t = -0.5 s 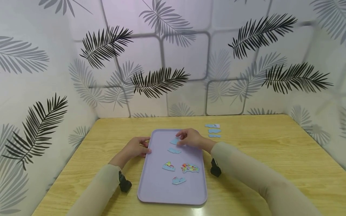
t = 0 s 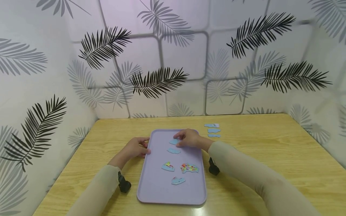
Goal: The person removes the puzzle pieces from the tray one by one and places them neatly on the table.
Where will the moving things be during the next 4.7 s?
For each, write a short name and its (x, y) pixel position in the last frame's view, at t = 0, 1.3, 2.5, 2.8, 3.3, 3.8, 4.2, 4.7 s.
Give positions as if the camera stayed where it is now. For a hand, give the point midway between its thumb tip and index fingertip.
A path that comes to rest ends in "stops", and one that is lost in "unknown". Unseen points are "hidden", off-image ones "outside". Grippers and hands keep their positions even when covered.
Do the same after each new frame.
light blue triangular puzzle piece: (175, 142) (175, 142) (178, 140) (184, 138) (193, 138) (204, 141) (210, 142) (215, 144)
right hand: (176, 139) (177, 139) (181, 136) (185, 133) (194, 134) (203, 136) (209, 137) (214, 139)

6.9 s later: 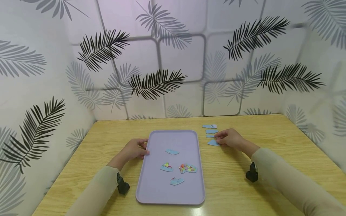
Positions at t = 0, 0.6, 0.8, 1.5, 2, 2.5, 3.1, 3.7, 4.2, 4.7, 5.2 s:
right hand: (213, 137) (213, 135) (211, 135) (200, 143) (195, 155) (192, 163) (190, 164) (188, 165) (189, 164) stops

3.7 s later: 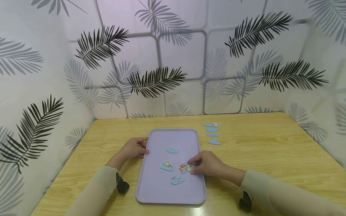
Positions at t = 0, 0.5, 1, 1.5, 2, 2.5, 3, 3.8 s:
large multicolored puzzle piece: (188, 169) (187, 169) (188, 167) (189, 166) (193, 163) (200, 158) (210, 154) (216, 151)
right hand: (189, 164) (190, 163) (190, 162) (191, 161) (194, 158) (201, 154) (210, 150) (215, 147)

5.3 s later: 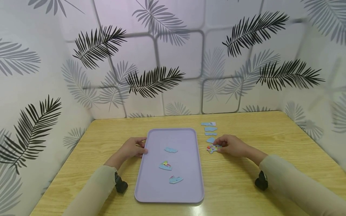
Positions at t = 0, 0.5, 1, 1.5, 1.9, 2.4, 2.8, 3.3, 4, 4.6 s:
right hand: (213, 144) (213, 144) (213, 144) (211, 142) (201, 141) (188, 143) (179, 145) (173, 148) stops

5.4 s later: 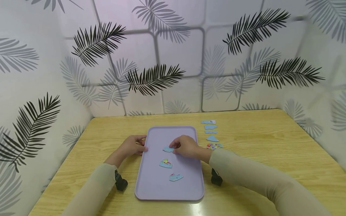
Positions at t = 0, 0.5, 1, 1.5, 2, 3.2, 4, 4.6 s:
light blue oblong puzzle piece: (169, 150) (170, 148) (172, 148) (177, 145) (186, 145) (214, 152) (216, 155) (216, 155)
right hand: (173, 147) (174, 146) (176, 145) (181, 142) (190, 142) (215, 148) stops

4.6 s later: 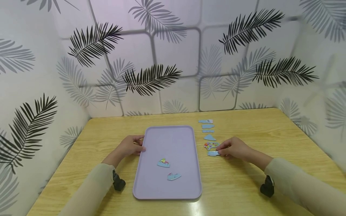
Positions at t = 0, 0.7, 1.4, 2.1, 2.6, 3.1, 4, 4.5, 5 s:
blue puzzle piece with pink mark: (174, 176) (174, 176) (174, 176) (174, 176) (174, 176) (173, 177) (174, 176) (178, 172) (189, 164)
right hand: (214, 148) (213, 147) (195, 152) (179, 164) (174, 170) (173, 172) (174, 171) (178, 168) (188, 161)

